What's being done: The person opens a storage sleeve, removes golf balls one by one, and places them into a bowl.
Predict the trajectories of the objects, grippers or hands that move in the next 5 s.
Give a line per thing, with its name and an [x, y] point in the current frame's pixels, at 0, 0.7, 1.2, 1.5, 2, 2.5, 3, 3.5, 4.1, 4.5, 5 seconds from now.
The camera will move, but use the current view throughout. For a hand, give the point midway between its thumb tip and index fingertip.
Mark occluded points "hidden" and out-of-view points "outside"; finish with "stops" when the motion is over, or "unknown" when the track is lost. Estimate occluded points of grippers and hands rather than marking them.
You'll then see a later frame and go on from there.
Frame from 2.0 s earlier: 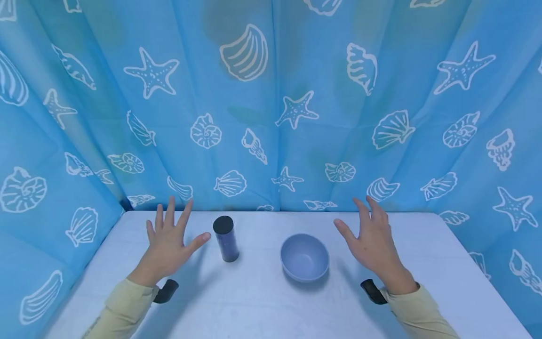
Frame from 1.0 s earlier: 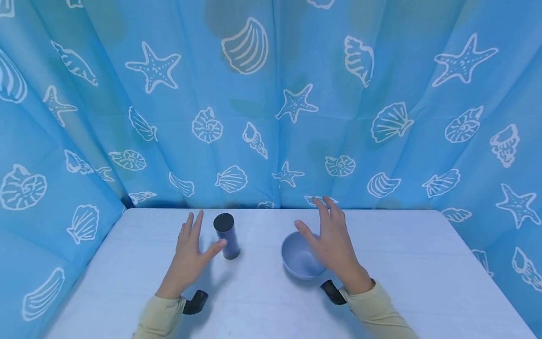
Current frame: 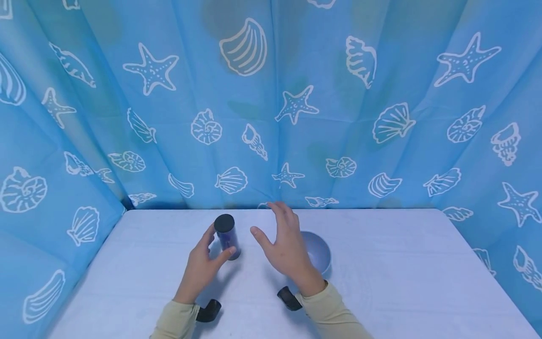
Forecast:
black round cap: [224, 223] [223, 225] [229, 225] [229, 223] [233, 223] [238, 226] [241, 229] stops
right hand: [265, 214] [251, 221] [246, 220] [245, 218] [245, 218] [244, 218] [243, 223] stops

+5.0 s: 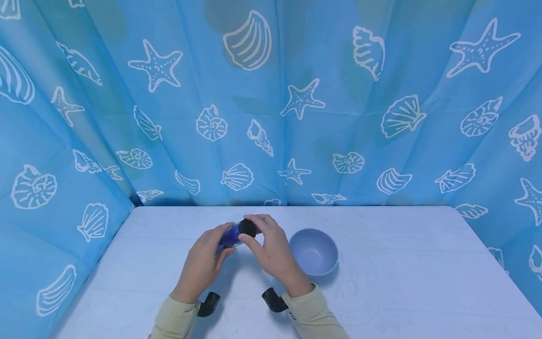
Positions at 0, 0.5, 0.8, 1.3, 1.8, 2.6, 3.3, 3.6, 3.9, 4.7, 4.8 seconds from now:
black round cap: [247, 228] [248, 226] [249, 223] [252, 221] [257, 224] [252, 240] [255, 249] [254, 253] [255, 253] stops
right hand: [248, 223] [249, 221] [249, 220] [253, 217] [257, 220] [254, 234] [257, 245] stops

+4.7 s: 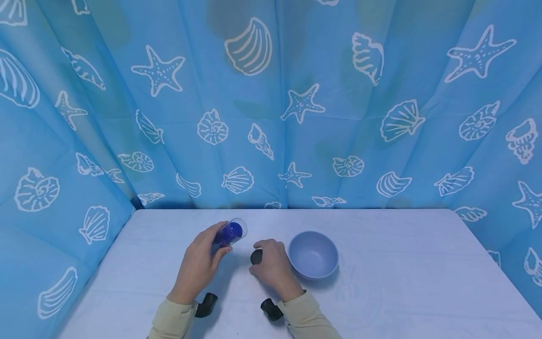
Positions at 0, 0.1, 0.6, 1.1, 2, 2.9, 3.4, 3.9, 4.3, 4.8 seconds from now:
right hand: [258, 253] [257, 250] [256, 233] [255, 224] [251, 223] [249, 227] stops

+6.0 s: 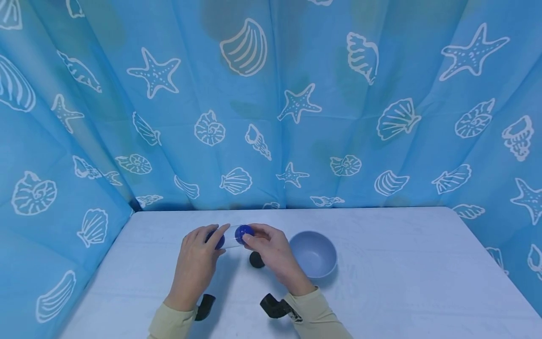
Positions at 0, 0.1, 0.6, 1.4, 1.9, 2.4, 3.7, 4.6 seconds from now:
blue golf ball: [244, 234] [245, 235] [248, 231] [261, 229] [275, 228] [283, 231] [300, 244] [301, 252]
right hand: [252, 227] [253, 227] [255, 223] [267, 222] [280, 222] [288, 226] [303, 239] [303, 248]

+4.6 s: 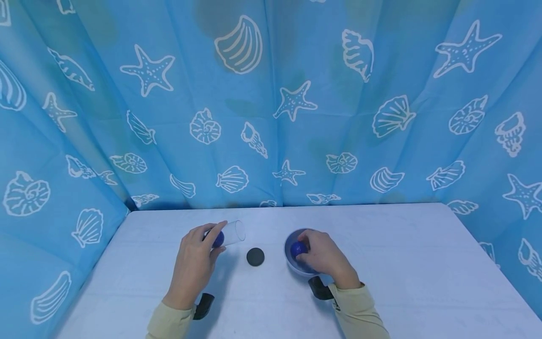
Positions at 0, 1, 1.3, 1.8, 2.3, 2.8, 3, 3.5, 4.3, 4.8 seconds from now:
blue golf ball: [298, 250] [301, 251] [304, 253] hidden hidden hidden hidden [308, 256] stops
left hand: [231, 233] [231, 233] [231, 232] [232, 232] [232, 233] [235, 234] [236, 234] [238, 235] [242, 238] [242, 239]
right hand: [300, 245] [300, 244] [300, 241] [294, 231] [287, 227] [282, 223] [277, 224] [268, 226] [260, 232] [258, 235]

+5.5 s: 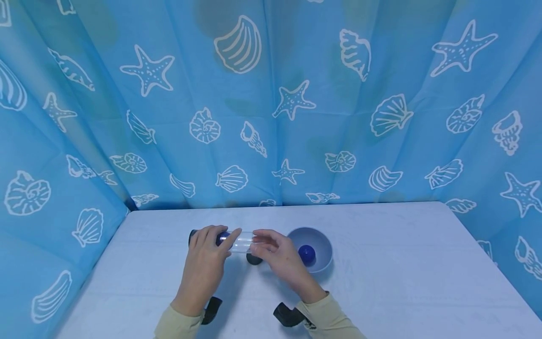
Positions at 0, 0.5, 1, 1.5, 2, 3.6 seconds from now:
blue golf ball: [223, 239] [253, 244] [254, 243] [255, 243] [258, 241] [281, 231]
right hand: [257, 236] [257, 236] [258, 235] [258, 235] [260, 233] [283, 226]

